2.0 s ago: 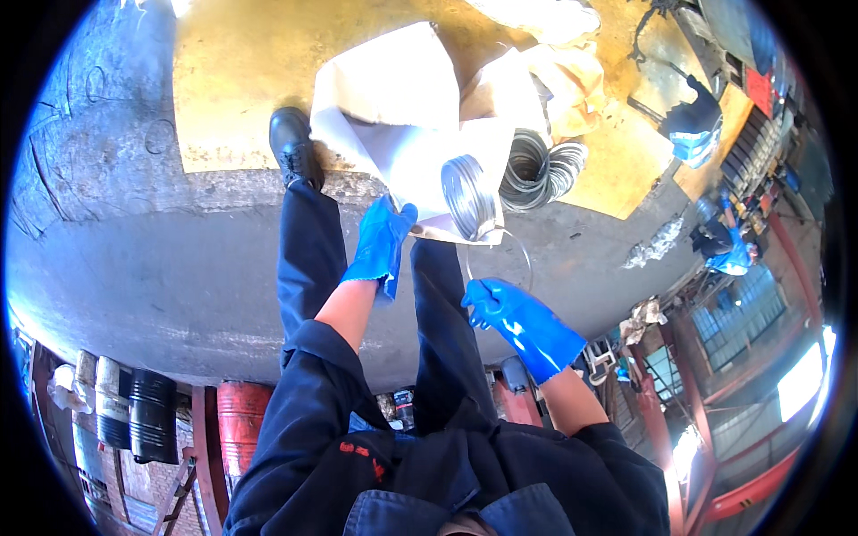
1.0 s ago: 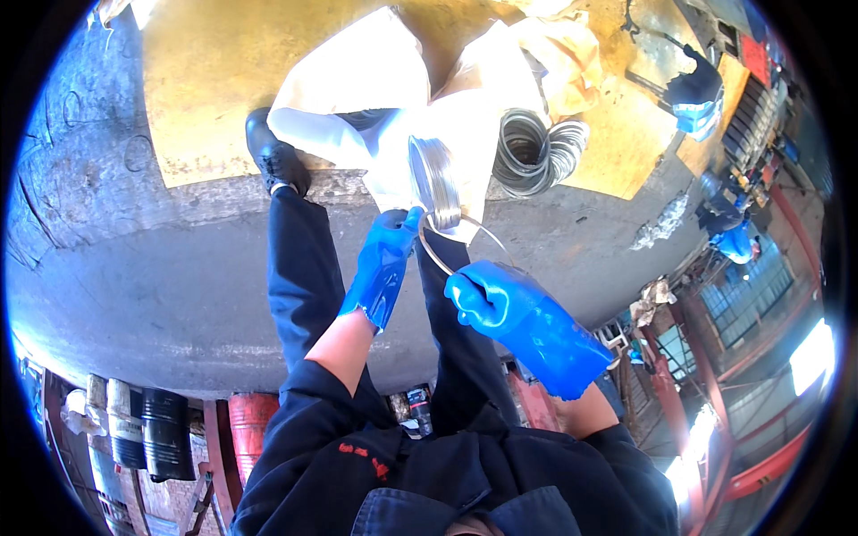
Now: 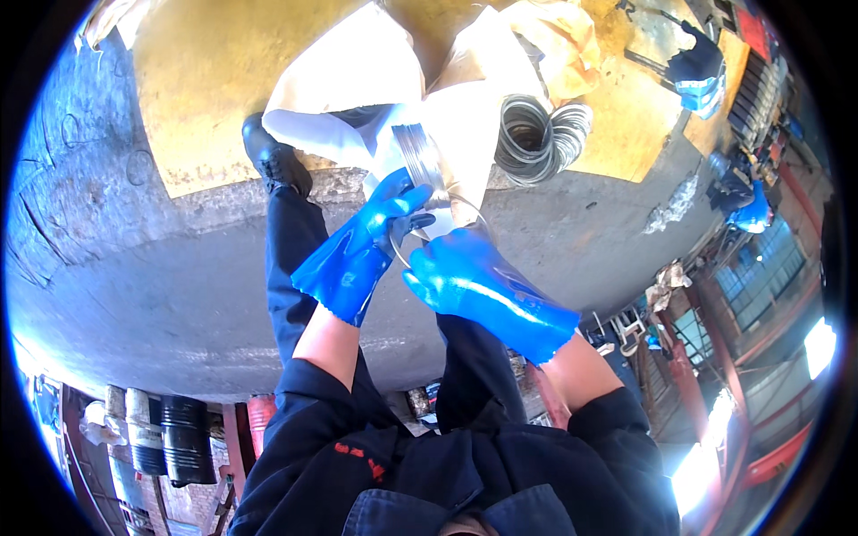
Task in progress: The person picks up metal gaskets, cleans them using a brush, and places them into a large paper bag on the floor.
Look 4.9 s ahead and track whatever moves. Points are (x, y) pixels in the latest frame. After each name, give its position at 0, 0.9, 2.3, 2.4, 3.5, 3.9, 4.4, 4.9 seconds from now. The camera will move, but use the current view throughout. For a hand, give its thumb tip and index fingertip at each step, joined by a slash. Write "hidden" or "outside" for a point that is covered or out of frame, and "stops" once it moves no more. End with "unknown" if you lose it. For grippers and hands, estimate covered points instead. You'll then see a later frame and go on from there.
large brown paper bag with white lining: (382, 114) (382, 114) (382, 114) (382, 114) (426, 125) (424, 126) (378, 171) (348, 118)
small bundle of silver ring gaskets on a wire loop: (422, 172) (376, 194) (473, 183) (472, 183) (427, 163) (427, 163) (454, 202) (364, 122)
left hand: (408, 195)/(420, 171) (400, 198)/(398, 196) (490, 197)/(498, 200) (490, 192)/(499, 190) (424, 117)/(449, 87) (418, 114)/(410, 107) (354, 171)/(330, 163) (324, 143)/(322, 148)
right hand: (413, 276)/(426, 269) (418, 147)/(408, 123) (526, 144)/(489, 135) (524, 143)/(490, 136) (483, 187)/(475, 172) (495, 185)/(485, 172) (561, 220)/(547, 182) (457, 200)/(476, 174)

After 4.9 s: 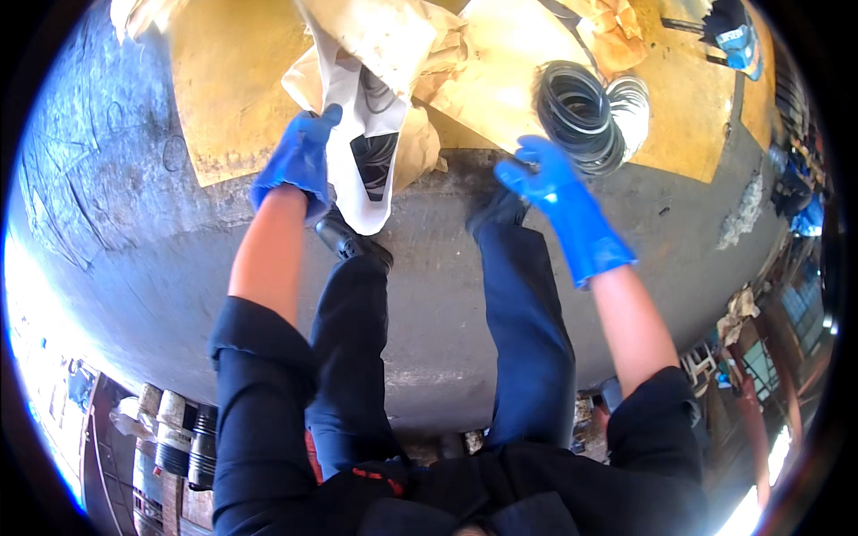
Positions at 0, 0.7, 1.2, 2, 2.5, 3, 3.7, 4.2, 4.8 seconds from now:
large brown paper bag with white lining: (369, 100) (359, 89) (350, 83) (357, 84) (344, 92) (366, 101) (385, 97) stops
small bundle of silver ring gaskets on a wire loop: (377, 91) (368, 74) (373, 74) (363, 71) (363, 109) (383, 72) (358, 52) hidden hidden
large bundle of dark ring gaskets on a wire loop: (590, 117) (590, 117) (590, 117) (590, 117) (590, 117) (590, 117) (590, 117) (568, 105) (586, 123)
left hand: (329, 110)/(332, 122) (301, 104)/(299, 105) (244, 129)/(261, 122) (301, 74)/(280, 64) (213, 68)/(206, 57) (382, 114)/(374, 75) (357, 55)/(356, 22) (359, 86)/(354, 63) (378, 111)/(372, 101)
right hand: (492, 161)/(515, 136) (413, 93)/(423, 98) (455, 78)/(461, 62) (418, 92)/(432, 82) (442, 123)/(444, 111) (445, 86)/(448, 98) (604, 89)/(591, 77) (602, 76)/(604, 78) (624, 100)/(612, 91)

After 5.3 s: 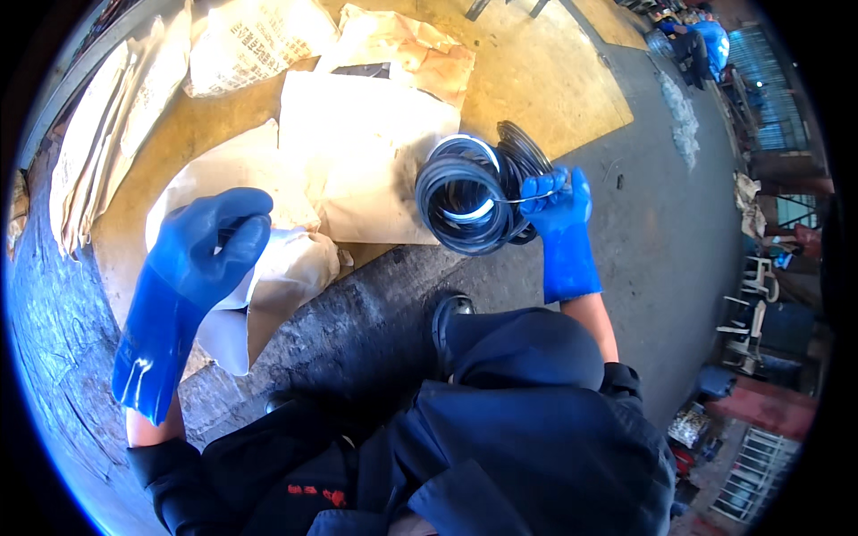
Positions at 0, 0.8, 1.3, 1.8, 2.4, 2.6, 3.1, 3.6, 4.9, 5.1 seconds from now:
large brown paper bag with white lining: (261, 255) (261, 255) (244, 241) (223, 272) (226, 220) (240, 213) (264, 237) (258, 243) (285, 253) (276, 264)
large bundle of dark ring gaskets on a wire loop: (480, 190) (413, 257) (253, 413) (157, 301) (192, 227) (211, 218) (225, 228) (226, 221) (203, 246) (207, 243)
left hand: (255, 224)/(258, 206) (170, 244)/(151, 202) (167, 210)/(165, 193) (138, 199)/(136, 185) (206, 259)/(209, 244) (217, 258)/(226, 255) (230, 295)/(236, 284) (222, 298)/(222, 286) (240, 286)/(248, 259) (249, 271)/(255, 256)
right hand: (563, 165)/(552, 166) (476, 216)/(477, 239) (216, 473)/(271, 496) (105, 168)/(129, 186) (145, 119)/(148, 139) (151, 131)/(151, 133) (177, 175)/(179, 165) (291, 208)/(302, 203) (320, 273)/(329, 260) (285, 270)/(293, 249)

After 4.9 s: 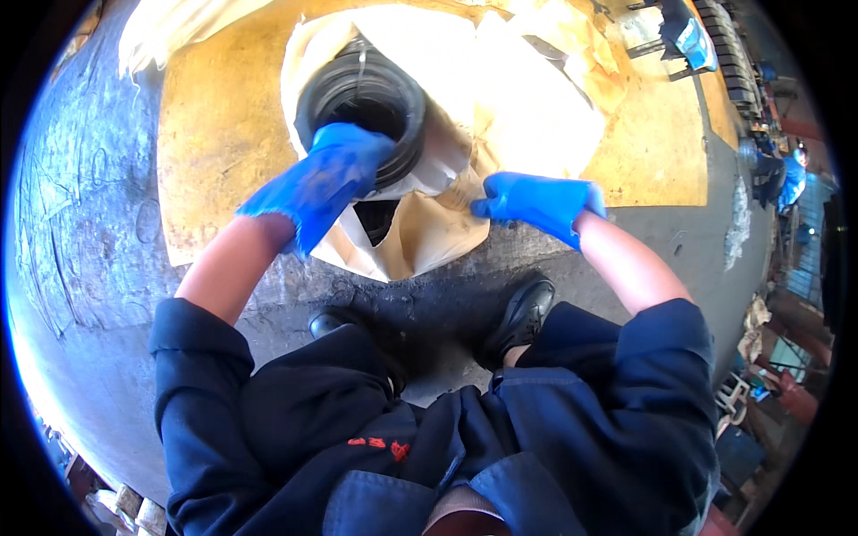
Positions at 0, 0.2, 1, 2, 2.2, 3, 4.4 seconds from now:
large brown paper bag with white lining: (402, 167) (391, 175) (380, 165) (379, 174) (367, 175) (372, 158) (363, 163)
large bundle of dark ring gaskets on a wire loop: (361, 114) (373, 112) (366, 141) stops
left hand: (363, 177)/(383, 155) (386, 166)/(395, 155) (316, 147)/(294, 138) (299, 119)/(287, 106) (301, 116)/(288, 114) (287, 165)/(306, 177) (248, 267)/(280, 266)
right hand: (469, 204)/(475, 195) (442, 184)/(456, 168) (477, 93)/(484, 94) (455, 105)/(477, 88) (382, 220)/(391, 199) (370, 259)/(370, 256) (349, 141)/(361, 139)

